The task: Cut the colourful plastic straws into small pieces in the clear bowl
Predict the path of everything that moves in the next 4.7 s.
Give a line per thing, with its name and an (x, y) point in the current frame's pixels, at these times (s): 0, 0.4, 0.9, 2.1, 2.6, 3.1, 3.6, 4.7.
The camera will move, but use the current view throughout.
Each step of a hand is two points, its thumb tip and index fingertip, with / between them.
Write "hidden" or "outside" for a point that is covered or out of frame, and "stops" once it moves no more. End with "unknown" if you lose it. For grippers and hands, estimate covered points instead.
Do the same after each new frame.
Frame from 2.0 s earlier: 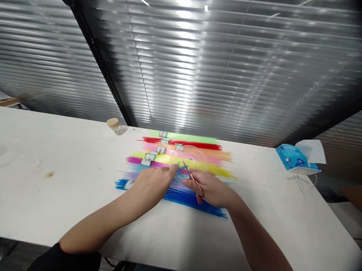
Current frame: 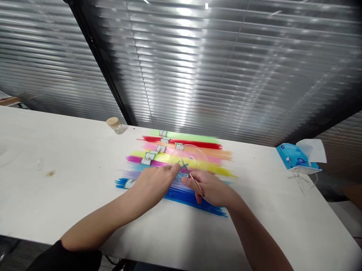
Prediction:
rose-gold scissors: (191, 175) (192, 175) (192, 174) (192, 175) (192, 175) (192, 175) (192, 174) (203, 171)
single blue straw: (182, 166) (179, 167) (177, 168) (178, 168) (178, 167) (178, 167) (178, 167) (170, 162)
left hand: (161, 176)/(171, 173) (161, 175)/(166, 173) (157, 175)/(165, 175) (158, 177)/(167, 175) (158, 177)/(167, 175) (158, 175)/(167, 175) (159, 176)/(167, 175) (164, 170)/(163, 169)
right hand: (181, 179)/(198, 193) (181, 178)/(197, 191) (182, 178)/(198, 189) (181, 178)/(197, 190) (182, 179)/(198, 190) (182, 178)/(196, 189) (183, 179)/(198, 189) (192, 171)/(206, 185)

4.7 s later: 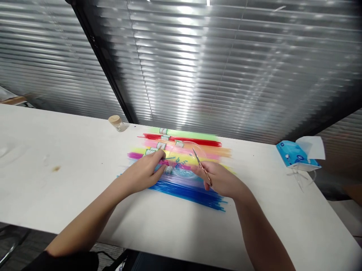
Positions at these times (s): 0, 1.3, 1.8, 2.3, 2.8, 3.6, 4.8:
rose-gold scissors: (201, 166) (211, 159) (217, 166) (207, 166) (189, 179) (185, 185) (186, 182)
single blue straw: (169, 158) (165, 170) (179, 157) (175, 156) (172, 156) (176, 164) (176, 163)
left hand: (163, 165)/(162, 165) (156, 172)/(162, 172) (176, 159)/(176, 158) (170, 159)/(173, 158) (163, 162)/(172, 152) (169, 168)/(171, 165) (169, 166)/(172, 162)
right hand: (190, 165)/(203, 180) (199, 166)/(209, 172) (210, 176)/(218, 171) (202, 172)/(208, 168) (185, 191)/(189, 189) (180, 188)/(181, 184) (182, 185)/(183, 192)

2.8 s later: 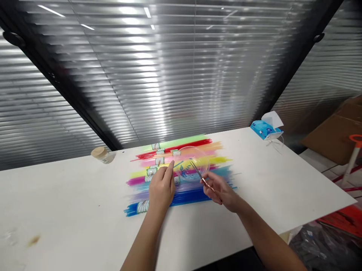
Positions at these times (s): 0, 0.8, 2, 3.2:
rose-gold scissors: (201, 178) (199, 185) stops
single blue straw: (177, 165) (184, 170) stops
left hand: (170, 174)/(175, 161) (179, 176)/(179, 173) (178, 175)/(180, 170) (181, 177)/(184, 172)
right hand: (204, 188)/(204, 187) (197, 189)/(195, 187) (199, 184)/(200, 193) (197, 186)/(199, 194)

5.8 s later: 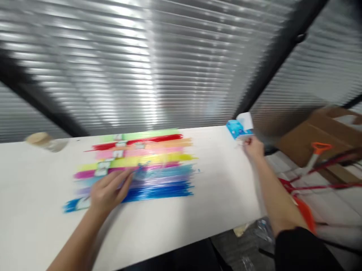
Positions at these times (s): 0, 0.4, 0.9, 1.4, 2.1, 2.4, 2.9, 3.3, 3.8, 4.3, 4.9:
rose-gold scissors: (247, 141) (223, 142) (169, 146) (212, 166) (203, 164) (210, 160) (161, 147) (158, 153) (154, 181) (153, 191) (154, 190)
single blue straw: (137, 169) hidden hidden hidden hidden hidden hidden (136, 176) (135, 169) (138, 177) (139, 178)
small blue straw piece: (199, 171) (199, 171) (199, 171) (199, 171) (199, 173) (199, 167) (145, 158) hidden hidden hidden hidden
left hand: (131, 175)/(136, 168) (144, 191)/(146, 188) (149, 199)/(151, 196) (144, 192)/(146, 189) (144, 189)/(147, 186) (144, 190)/(147, 187) (146, 194)/(149, 191) (132, 184)/(135, 179) (127, 179)/(130, 173) (132, 182)/(135, 178) (130, 184)/(136, 180)

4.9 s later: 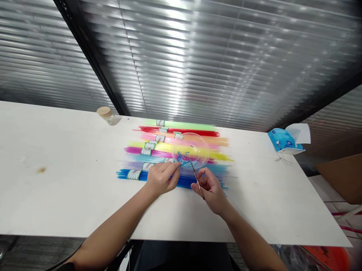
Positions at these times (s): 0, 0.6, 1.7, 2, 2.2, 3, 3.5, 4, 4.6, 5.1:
rose-gold scissors: (197, 179) (197, 179) (195, 178) (195, 177) (195, 178) (196, 174) (193, 178) (193, 177) (192, 177) (213, 122)
right hand: (190, 184)/(199, 181) (191, 183)/(199, 180) (188, 184)/(191, 182) (188, 183)/(190, 183) (189, 184)/(190, 184) (190, 181)/(192, 185) (188, 185)/(191, 187) (188, 184)/(191, 188) (186, 184)/(192, 189) (208, 131)/(212, 131)

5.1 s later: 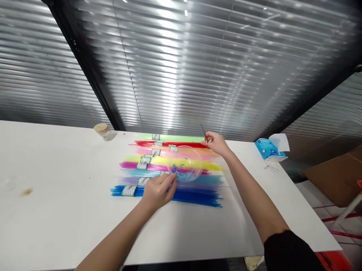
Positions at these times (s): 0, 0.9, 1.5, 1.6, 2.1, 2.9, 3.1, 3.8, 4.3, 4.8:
rose-gold scissors: (205, 135) (195, 132) (196, 137) (197, 138) (198, 151) (208, 167) (201, 175) (188, 191) stops
right hand: (202, 143)/(205, 143) (192, 138)/(193, 138) (192, 141)/(195, 142) (194, 141)/(196, 141) (191, 160)/(197, 157) (189, 172)/(199, 173) (190, 182)/(194, 186) (182, 196)/(184, 204) (182, 196)/(185, 204) (184, 194)/(187, 205)

